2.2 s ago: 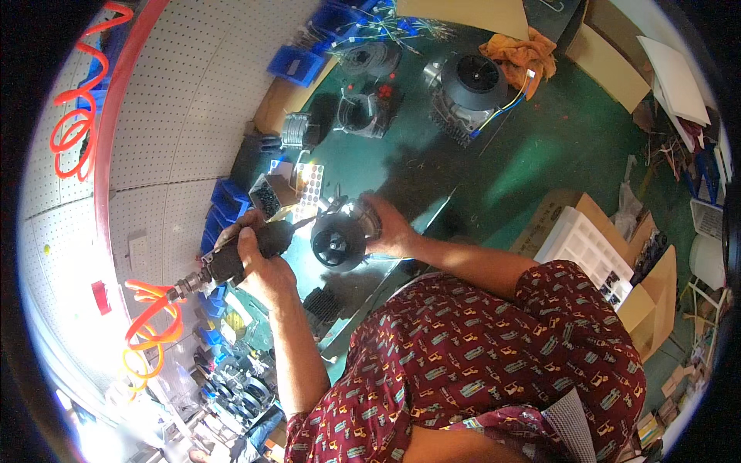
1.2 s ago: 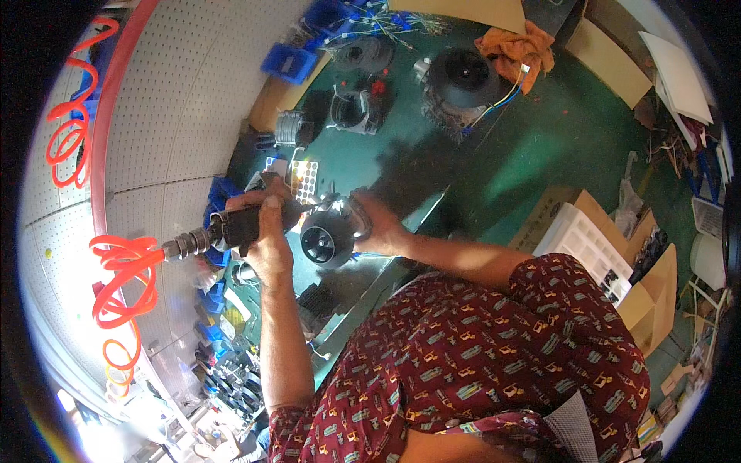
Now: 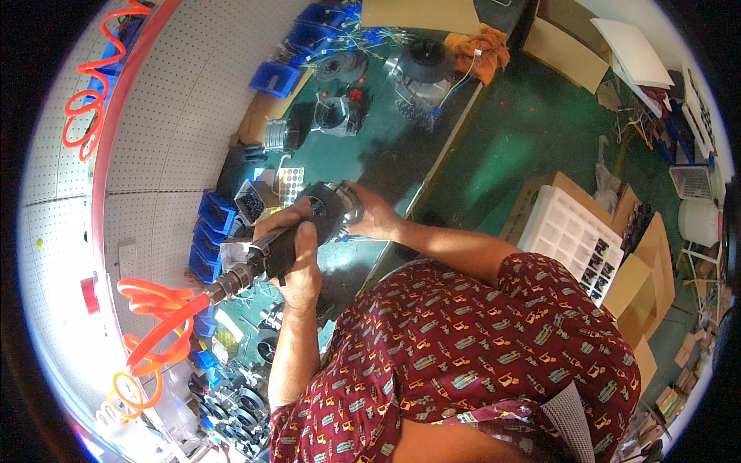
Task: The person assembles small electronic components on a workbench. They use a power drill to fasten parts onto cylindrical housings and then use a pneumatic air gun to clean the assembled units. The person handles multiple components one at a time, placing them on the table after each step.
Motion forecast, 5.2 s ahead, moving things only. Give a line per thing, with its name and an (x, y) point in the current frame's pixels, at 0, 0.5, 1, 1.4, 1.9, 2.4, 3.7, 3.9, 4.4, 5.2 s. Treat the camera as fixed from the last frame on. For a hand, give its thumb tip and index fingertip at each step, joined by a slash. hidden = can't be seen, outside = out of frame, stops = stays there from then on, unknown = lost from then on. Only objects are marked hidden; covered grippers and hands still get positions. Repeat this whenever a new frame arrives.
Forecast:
black pneumatic screwdriver with orange coiled hose: (278, 250) (296, 236) (312, 219) (336, 205) (212, 263) (250, 255) (279, 176) (261, 189) (212, 241) (293, 166)
motor unit with black cylindrical fan housing: (328, 210) (334, 208) (349, 210) (330, 226) (311, 242) (323, 233) (324, 220) (310, 217) (291, 217) (280, 220)
motor unit with black cylindrical fan housing: (423, 69) (423, 69) (423, 69) (423, 69) (423, 69) (423, 69) (423, 69) (423, 69) (423, 69) (389, 108)
left hand: (309, 227)/(291, 216) (328, 217)/(315, 200) (349, 206)/(337, 198) (363, 203)/(351, 195) (245, 241)/(233, 229) (265, 233)/(254, 234) (305, 174)/(295, 181) (291, 179)/(282, 187) (218, 224)/(212, 219) (307, 137)/(290, 138)
right hand: (343, 230)/(345, 183) (344, 234)/(345, 186) (344, 231)/(346, 189) (347, 222)/(335, 192) (374, 223)/(357, 193) (385, 222)/(371, 186) (383, 225)/(377, 181) (374, 232)/(372, 185) (345, 251)/(342, 199) (402, 147)/(405, 113)

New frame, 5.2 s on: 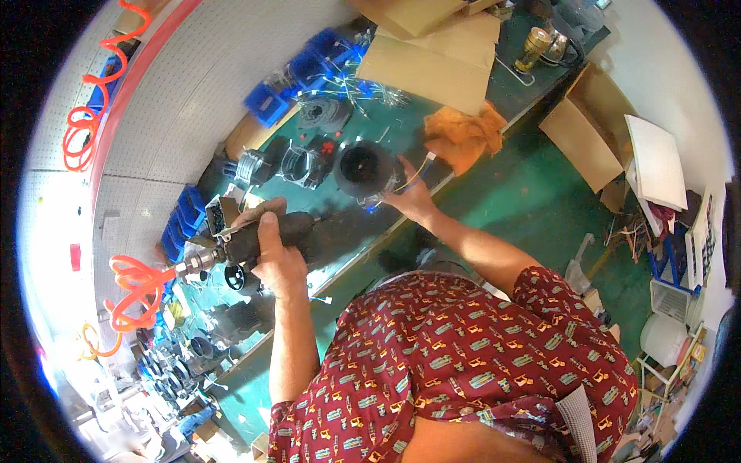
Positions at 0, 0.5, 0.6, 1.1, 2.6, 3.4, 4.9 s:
black pneumatic screwdriver with orange coiled hose: (257, 238) (266, 233) (267, 231) (301, 199) (269, 137) (288, 125) (334, 183)
left hand: (271, 216)/(260, 210) (281, 209)/(271, 205) (286, 206)/(275, 200) (334, 182)/(325, 177) (274, 120)/(260, 111) (306, 111)/(296, 103) (372, 174)/(355, 154)
right hand: (382, 194)/(398, 159) (380, 192)/(392, 158) (380, 191)/(392, 158) (377, 195)/(388, 163) (374, 203)/(387, 167) (372, 209)/(389, 171) (375, 198)/(387, 163)

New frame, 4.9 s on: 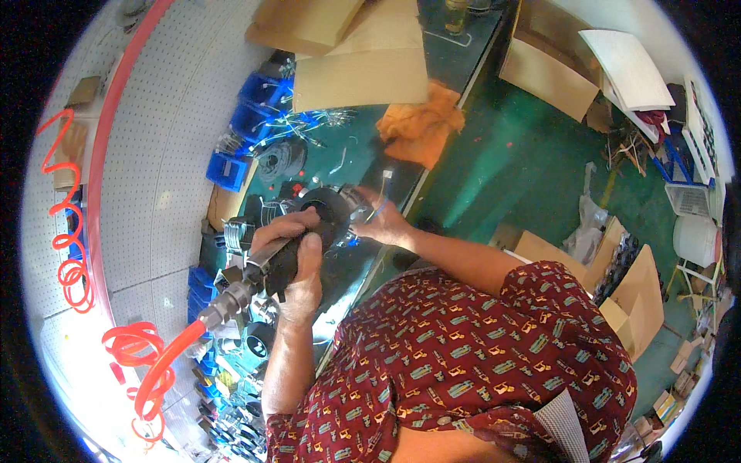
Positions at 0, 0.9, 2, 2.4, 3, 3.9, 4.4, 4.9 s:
black pneumatic screwdriver with orange coiled hose: (284, 262) (293, 265) (299, 266) (303, 251) (315, 214) (183, 311) (231, 284) (233, 275)
motor unit with black cylindrical fan housing: (331, 213) (330, 210) (330, 211) (333, 209) (354, 206) (341, 202) (338, 203) (345, 198)
left hand: (314, 237)/(291, 226) (326, 238)/(306, 228) (332, 241)/(309, 230) (339, 227)/(323, 212) (352, 200)/(338, 189) (196, 288)/(187, 277) (237, 262)/(228, 262) (239, 253)/(233, 253)
right hand: (351, 229)/(350, 189) (350, 227)/(351, 189) (350, 228)/(352, 190) (350, 228)/(353, 190) (349, 229)/(352, 190) (370, 211)/(364, 181) (370, 205)/(364, 181) (377, 209)/(369, 170)

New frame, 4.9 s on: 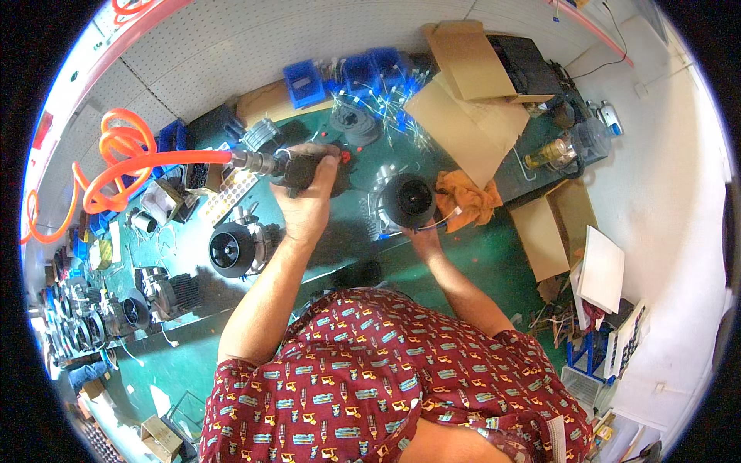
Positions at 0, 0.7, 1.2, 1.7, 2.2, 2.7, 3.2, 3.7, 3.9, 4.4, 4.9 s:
black pneumatic screwdriver with orange coiled hose: (299, 170) (404, 142) (386, 147) (254, 93) (249, 127) hidden hidden hidden hidden hidden hidden
motor unit with black cylindrical fan housing: (404, 201) (404, 207) (402, 207) (389, 201) (389, 201) (389, 201) (389, 201) hidden hidden hidden hidden
glass tea bottle: (548, 154) (548, 154) (548, 154) (548, 154) (548, 154) (548, 154) (548, 154) (532, 146) (533, 148) (552, 140) (536, 143)
round metal bottle lid: (562, 149) (562, 149) (562, 149) (562, 149) (562, 149) (562, 149) (556, 134) (593, 166) (570, 255) (568, 267) (573, 260)
left hand: (330, 160)/(326, 153) (420, 163)/(415, 155) (407, 160)/(398, 152) (267, 77)/(267, 80) (256, 114)/(256, 125) (272, 72)/(273, 72) (505, 163)/(498, 150) (524, 166)/(515, 139) (527, 166)/(520, 143) (536, 155)/(533, 137) (522, 159)/(518, 138)
right hand: (398, 228)/(416, 197) (396, 229)/(406, 206) (397, 227)/(411, 199) (411, 256)/(428, 236) (438, 356)/(447, 355) (510, 232)/(519, 227) (526, 146)/(536, 128) (568, 185)/(577, 178) (552, 261)/(559, 265) (553, 272)/(557, 275) (557, 267)/(561, 269)

